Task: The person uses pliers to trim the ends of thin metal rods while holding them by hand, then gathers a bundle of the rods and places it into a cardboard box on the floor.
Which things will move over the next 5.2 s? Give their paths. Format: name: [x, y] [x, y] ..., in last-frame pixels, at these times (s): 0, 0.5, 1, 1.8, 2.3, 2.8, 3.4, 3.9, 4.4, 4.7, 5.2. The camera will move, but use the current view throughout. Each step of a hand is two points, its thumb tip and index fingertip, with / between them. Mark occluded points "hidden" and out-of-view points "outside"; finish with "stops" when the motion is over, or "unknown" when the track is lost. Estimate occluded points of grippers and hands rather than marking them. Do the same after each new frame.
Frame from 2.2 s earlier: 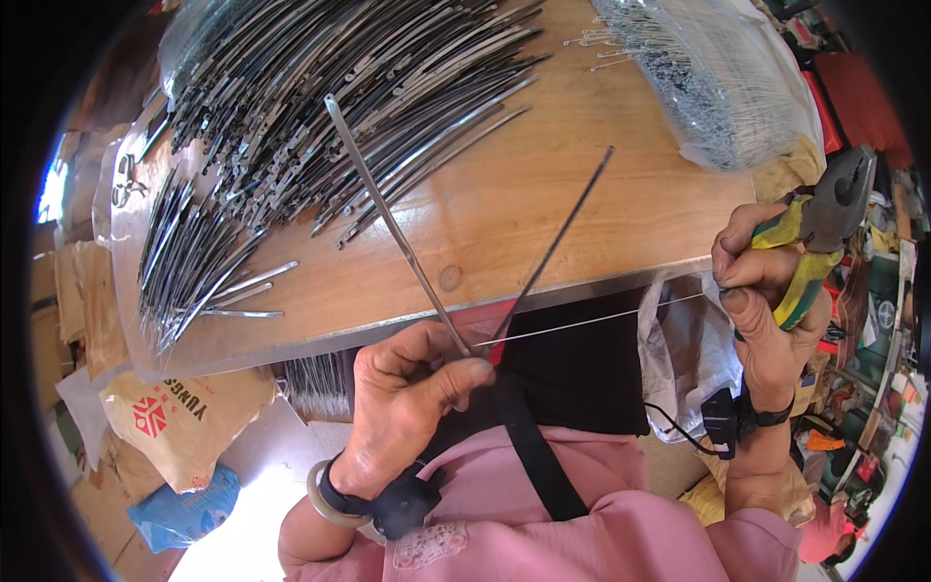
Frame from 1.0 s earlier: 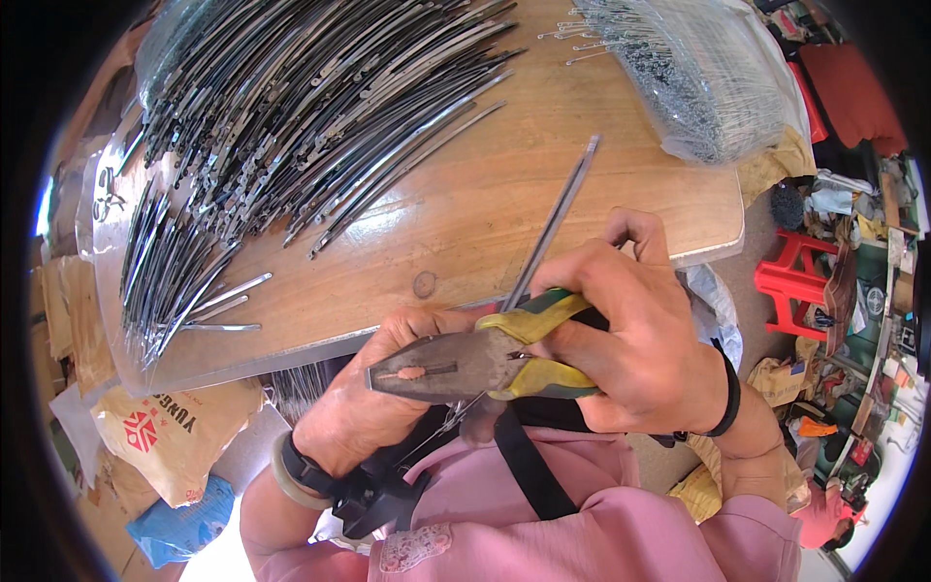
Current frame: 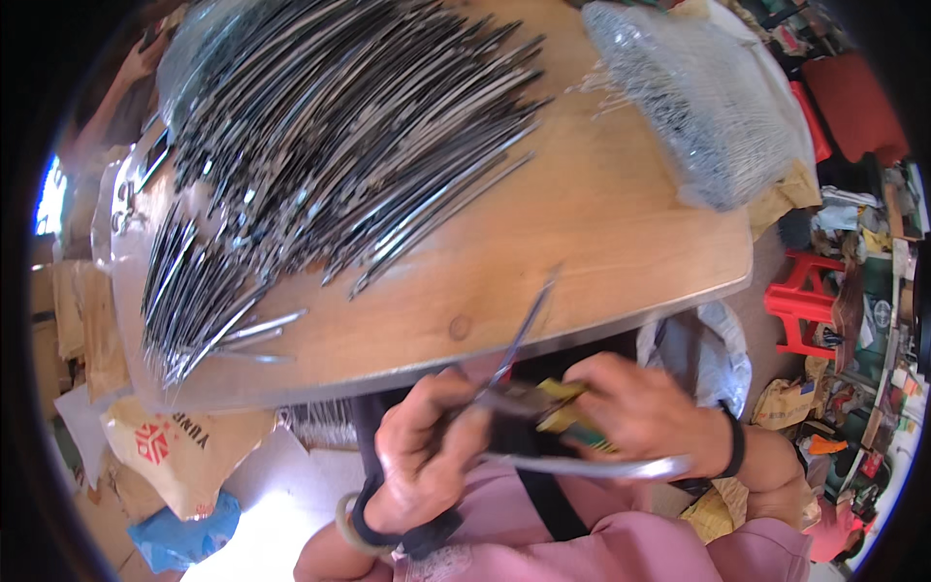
yellow-green handled pliers: [553, 409] [554, 156] [773, 114] [820, 246] [676, 276] [656, 278] [579, 338] [572, 348] [535, 391] [619, 329] [563, 379]
hinged metal umbrella rib: [509, 361] [224, 368] [293, 333] stops
hinged metal umbrella rib: hidden hidden [433, 228] [460, 314] [452, 321] [468, 320] [508, 292] [502, 299] [528, 314] [446, 348] [503, 336]
thin silver wire rod: hidden hidden hidden [675, 335] [575, 370] [559, 373] [536, 392] [504, 412] [468, 459] hidden hidden
left hand: [470, 413]/[471, 405] [234, 400]/[235, 389] [368, 303]/[367, 279] [497, 414]/[507, 358] [496, 421]/[492, 398] [506, 415]/[504, 402] [510, 426]/[500, 427] [482, 418]/[509, 387] [520, 391]/[537, 382] [479, 363]/[495, 365] [487, 378]/[480, 381]
right hand: [579, 443]/[572, 408] [608, 204]/[581, 170] [716, 159]/[727, 134] [820, 302]/[806, 277] [623, 366]/[616, 341] [601, 358]/[601, 341] [603, 371]/[607, 337] [615, 375]/[613, 348] [585, 403]/[580, 379] [590, 401]/[599, 343] [582, 430]/[572, 383]

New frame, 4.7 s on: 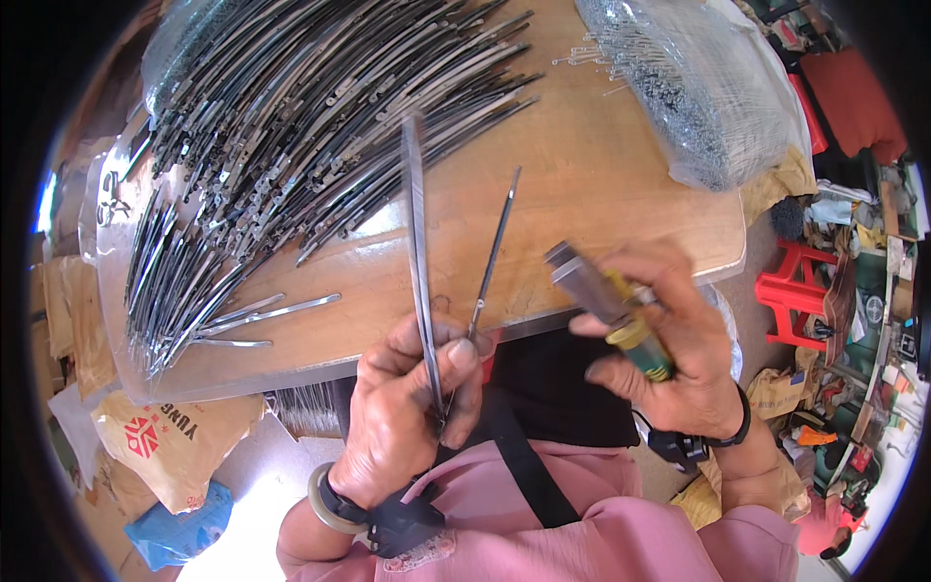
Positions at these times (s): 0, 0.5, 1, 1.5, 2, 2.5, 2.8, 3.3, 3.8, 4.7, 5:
yellow-green handled pliers: [614, 310] [553, 362] [535, 339] [578, 88] [884, 166] [765, 270] [739, 265] [757, 276] [766, 257] [543, 325] [537, 356]
hinged metal umbrella rib: [429, 327] [490, 315] [363, 353] [278, 348] [291, 346] stops
hinged metal umbrella rib: hidden hidden hidden hidden [442, 194] [393, 253] [492, 283] [423, 304] [434, 303] [495, 275] [439, 306]
thin silver wire rod: hidden hidden hidden hidden [747, 154] [720, 295] [699, 351] [556, 369] [588, 343] [521, 376] [473, 430]
left hand: [464, 343]/[481, 346] [472, 359]/[465, 362] [339, 386]/[332, 390] [256, 350]/[242, 323] [370, 250]/[376, 217] [352, 377]/[364, 303] [498, 444]/[533, 337] [480, 405]/[466, 408] [472, 390]/[464, 385] [484, 410]/[497, 385] [482, 396]/[510, 358]
right hand: [582, 386]/[592, 325] [572, 416]/[563, 367] [567, 371]/[568, 321] [643, 123]/[632, 98] [844, 208]/[843, 168] [759, 311]/[749, 304] [748, 332]/[727, 325] [674, 349]/[683, 316] [691, 322]/[702, 294] [609, 367]/[597, 326] [597, 382]/[589, 350]

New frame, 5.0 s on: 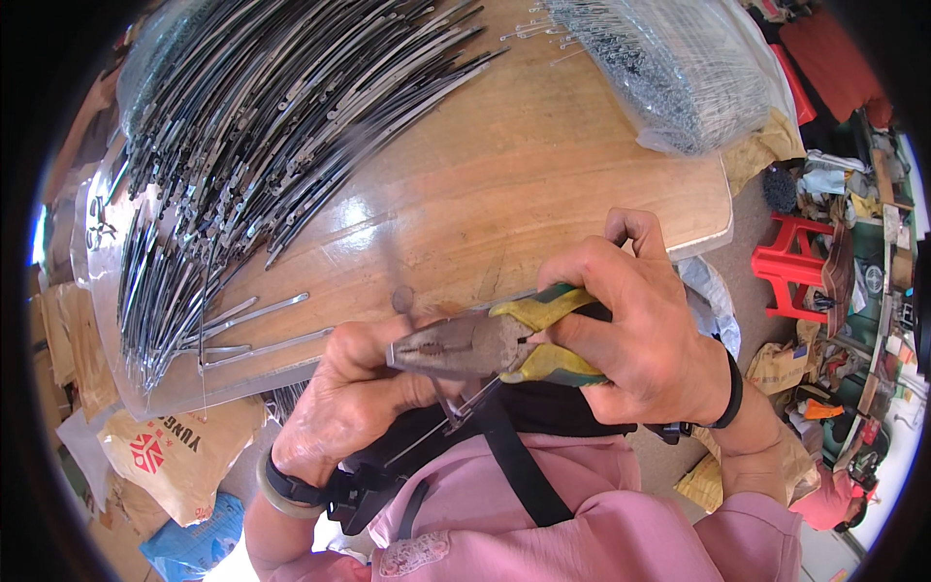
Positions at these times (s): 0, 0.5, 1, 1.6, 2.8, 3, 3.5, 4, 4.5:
yellow-green handled pliers: [506, 343] [489, 368] [545, 350] [394, 365] [747, 160] [749, 200] [679, 197] [709, 255] [686, 253]
hinged metal umbrella rib: [403, 298] [492, 270] [476, 306] [319, 348] [265, 351] stops
hinged metal umbrella rib: hidden hidden hidden hidden [327, 183] [339, 203] [342, 272] [396, 285] [431, 265]
thin silver wire rod: [444, 423] [427, 444] hidden hidden hidden hidden hidden hidden hidden
thin silver wire rod: hidden hidden hidden hidden [573, 191] [596, 262] [563, 392] [516, 372] [514, 349]
left hand: [451, 388]/[478, 347] [470, 367]/[493, 352] [437, 364]/[440, 351] [304, 390]/[306, 387] [256, 266]/[254, 236] [241, 303]/[245, 297] [348, 406]/[354, 330] [464, 413]/[456, 393] [456, 392]/[451, 376]
right hand: [573, 367]/[560, 334] [560, 371]/[552, 341] [557, 415]/[554, 358] [486, 394]/[478, 349] [672, 219]/[682, 201] [701, 261]/[700, 248] [682, 292]/[662, 289] [605, 336]/[625, 302] [600, 305]/[607, 273]

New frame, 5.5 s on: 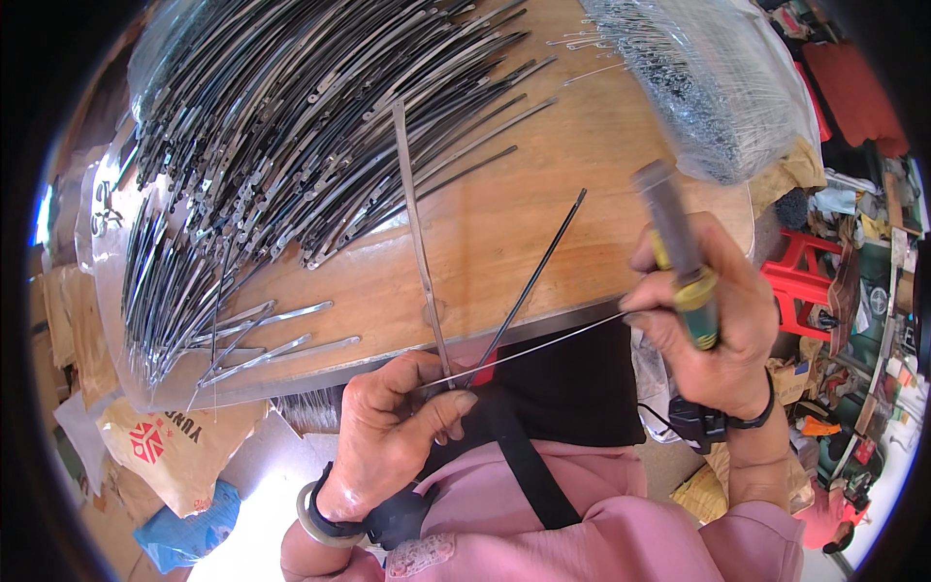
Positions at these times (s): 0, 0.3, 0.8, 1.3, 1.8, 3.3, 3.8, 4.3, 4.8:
yellow-green handled pliers: [684, 265] [722, 253] [661, 271] [520, 323] [539, 344] [601, 369] [633, 335] [623, 232] [603, 234]
hinged metal umbrella rib: [431, 298] [427, 299] [440, 304] [495, 278] [494, 294] [510, 358] [507, 356] [533, 400] [530, 412]
thin silver wire rod: [527, 351] [572, 352] [549, 358] [512, 379] [521, 398] hidden hidden [549, 375] [540, 369]
left hand: [464, 400]/[461, 383] [469, 406]/[463, 391] [472, 407]/[469, 397] [494, 421]/[486, 411] [490, 437]/[498, 419] [484, 399]/[482, 384] [491, 393]/[491, 390] [517, 403]/[531, 400] [516, 399]/[520, 394]
right hand: [625, 323]/[644, 289] [667, 313]/[681, 280] [625, 326]/[638, 301] [598, 368]/[580, 327] [612, 391]/[596, 350] [592, 430]/[595, 377] [603, 412]/[594, 372] [601, 298]/[582, 284] [579, 310]/[567, 301]

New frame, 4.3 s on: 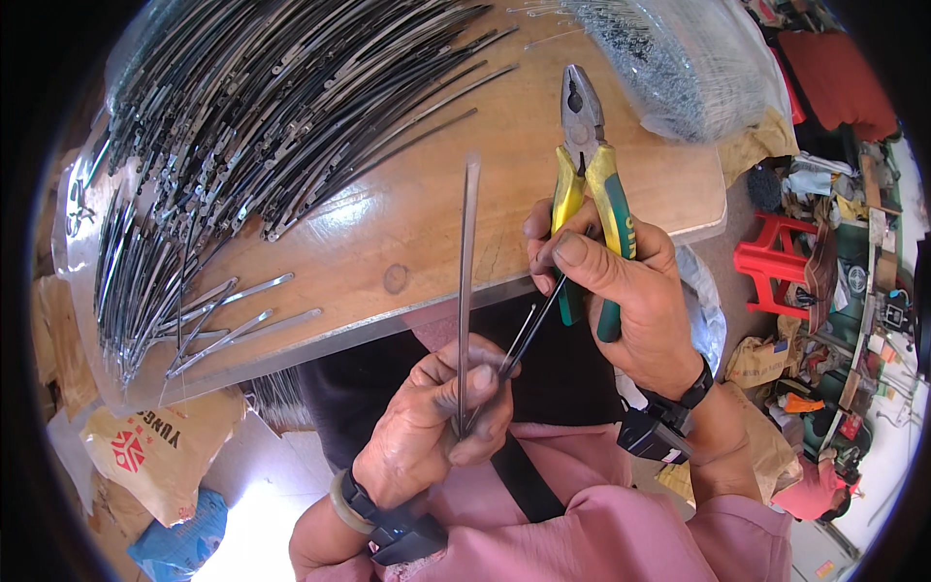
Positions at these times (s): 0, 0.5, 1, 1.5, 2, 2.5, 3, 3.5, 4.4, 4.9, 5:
yellow-green handled pliers: [586, 182] [565, 184] [549, 187] [588, 357] [557, 350] [507, 338] [540, 283] [565, 300] [548, 184] [472, 192] [472, 192]
hinged metal umbrella rib: [502, 364] [500, 377] [505, 362] [482, 337] [468, 334] [438, 287] [350, 246] [329, 268] [214, 318] hidden hidden
left hand: [486, 369]/[502, 367] [484, 365]/[490, 361] [496, 369]/[491, 368] [475, 361]/[466, 351] [459, 367]/[442, 362] [424, 329]/[415, 322] [329, 219]/[369, 212] [343, 268]/[384, 263] [196, 354]/[180, 321] [169, 351]/[147, 322] [173, 354]/[141, 324]
right hand: [568, 250]/[547, 238] [545, 263]/[532, 257] [528, 276]/[519, 269] [577, 421]/[582, 377] [559, 427]/[544, 370] [537, 385]/[541, 339] [499, 381]/[514, 344] [532, 375]/[543, 357] [539, 247]/[563, 238] [248, 286]/[287, 62] unknown

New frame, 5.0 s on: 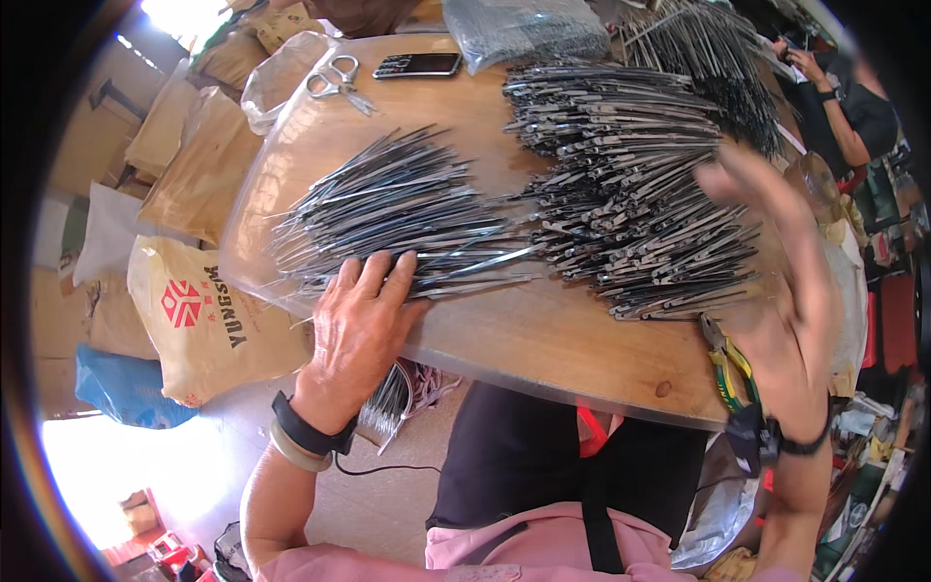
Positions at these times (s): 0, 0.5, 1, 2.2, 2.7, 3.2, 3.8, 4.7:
bundle of metal ribs with wires: [393, 218] [376, 241] [359, 262] [398, 238] [440, 236] [441, 231] [436, 252] [525, 464]
left hand: [406, 306]/[407, 258] [438, 359]/[434, 328] [421, 337]/[415, 308] [507, 336]/[405, 188] [510, 307]/[383, 174] [506, 279]/[401, 186] [487, 296]/[444, 234] [523, 523]/[545, 459]
right hand: [714, 310]/[723, 174] [335, 193]/[361, 119] [382, 309]/[364, 216] [418, 321]/[394, 218] [419, 331]/[414, 214] [435, 321]/[429, 249] [459, 390]/[451, 281] [549, 371]/[547, 368]

